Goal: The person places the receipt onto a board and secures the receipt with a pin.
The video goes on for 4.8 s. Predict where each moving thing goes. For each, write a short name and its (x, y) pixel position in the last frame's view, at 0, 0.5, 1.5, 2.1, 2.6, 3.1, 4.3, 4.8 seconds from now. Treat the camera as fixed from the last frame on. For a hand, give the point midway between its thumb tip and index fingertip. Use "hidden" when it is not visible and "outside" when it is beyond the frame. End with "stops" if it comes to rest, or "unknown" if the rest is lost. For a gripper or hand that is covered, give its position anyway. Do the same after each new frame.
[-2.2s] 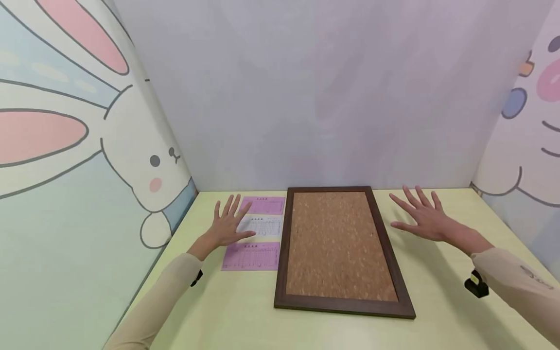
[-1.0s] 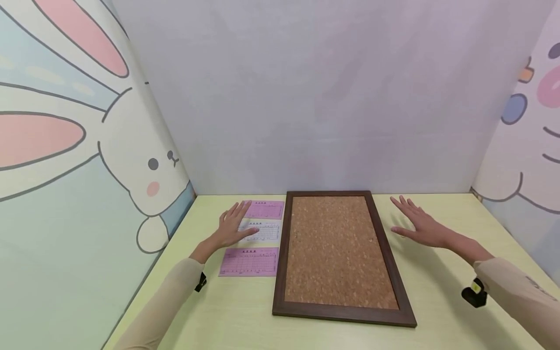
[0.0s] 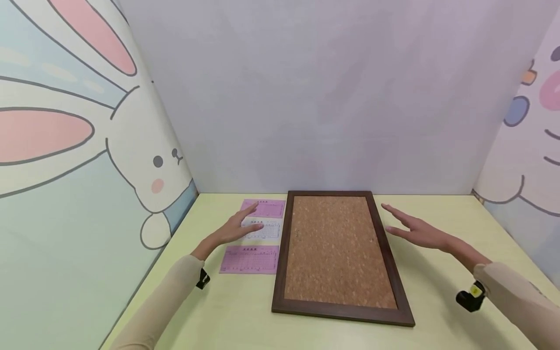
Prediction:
left hand: (258, 215) (262, 217) (262, 222) (256, 216) (251, 206) (245, 205) stops
right hand: (389, 218) (389, 223) (381, 229) stops

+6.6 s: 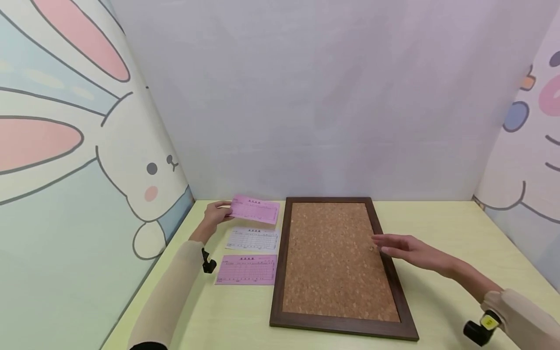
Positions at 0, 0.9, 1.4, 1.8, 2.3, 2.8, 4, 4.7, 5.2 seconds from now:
pink paper receipt: (255, 210) (272, 208) (284, 208) (294, 209) (310, 214) (314, 217) (318, 222) (322, 226) (323, 229)
left hand: (229, 208) (246, 205) (257, 204) (267, 206) (282, 211) (288, 214) (291, 220) (294, 226) (296, 228)
right hand: (382, 246) (364, 237) (356, 234) (352, 234) (342, 231) (339, 230) (341, 232) (350, 233) (352, 235)

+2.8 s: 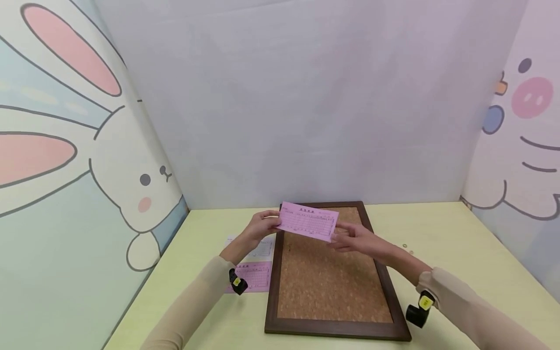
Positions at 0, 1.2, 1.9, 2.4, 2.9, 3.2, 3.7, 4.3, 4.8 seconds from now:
pink paper receipt: (307, 222) (311, 226) (315, 230) (316, 233) (316, 237) (318, 238) (320, 241) stops
left hand: (281, 220) (285, 225) (288, 230) (289, 233) (290, 236) (292, 237) stops
right hand: (331, 233) (334, 235) (342, 236) (344, 237) (347, 240) (347, 243) (349, 245) (347, 249) (347, 251)

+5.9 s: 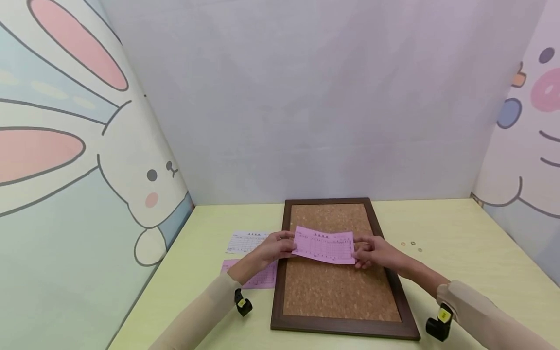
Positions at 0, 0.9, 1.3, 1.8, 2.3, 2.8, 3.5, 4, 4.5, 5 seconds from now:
pink paper receipt: (324, 246) (325, 245) (326, 240) (325, 237) (326, 231) (326, 224) (325, 219) (327, 222) stops
left hand: (298, 244) (299, 244) (299, 240) (300, 240) (301, 235) (302, 229) (302, 224) (303, 224) (303, 225) (304, 229)
right hand: (354, 251) (355, 251) (356, 245) (356, 242) (357, 237) (356, 231) (354, 224) (354, 226) (355, 226) (361, 225)

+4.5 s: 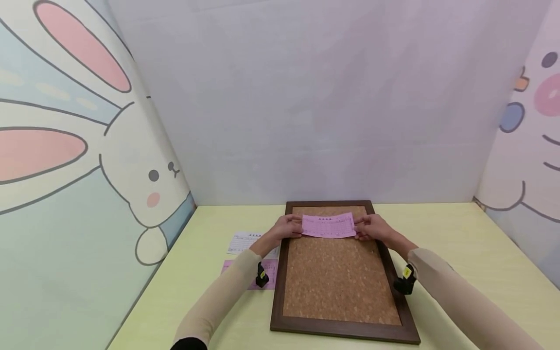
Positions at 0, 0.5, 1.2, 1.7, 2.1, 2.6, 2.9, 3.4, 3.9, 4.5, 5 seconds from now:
left hand: (304, 227) (304, 230) (299, 229) (307, 228) (310, 230) (311, 232) stops
right hand: (356, 228) (362, 227) (376, 228) (379, 229) (384, 229) (392, 224) (399, 219) (411, 223) (409, 243) (410, 251) (408, 249)

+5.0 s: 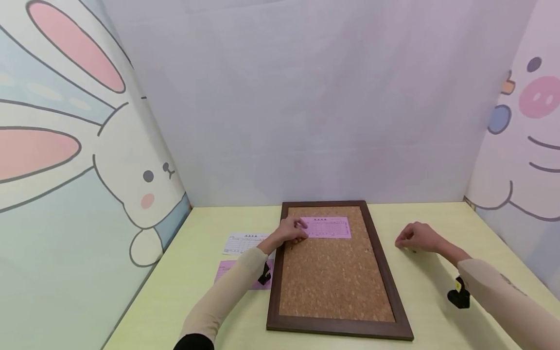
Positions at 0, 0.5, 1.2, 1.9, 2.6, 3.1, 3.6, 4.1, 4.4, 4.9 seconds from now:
small gold thumbtack: (396, 245) (394, 241) (375, 233) (356, 235) (355, 241) (358, 238) (358, 239) (355, 237) stops
right hand: (401, 248) (398, 242) (379, 236) (360, 238) (359, 244) (362, 241) (362, 242) (361, 240) stops

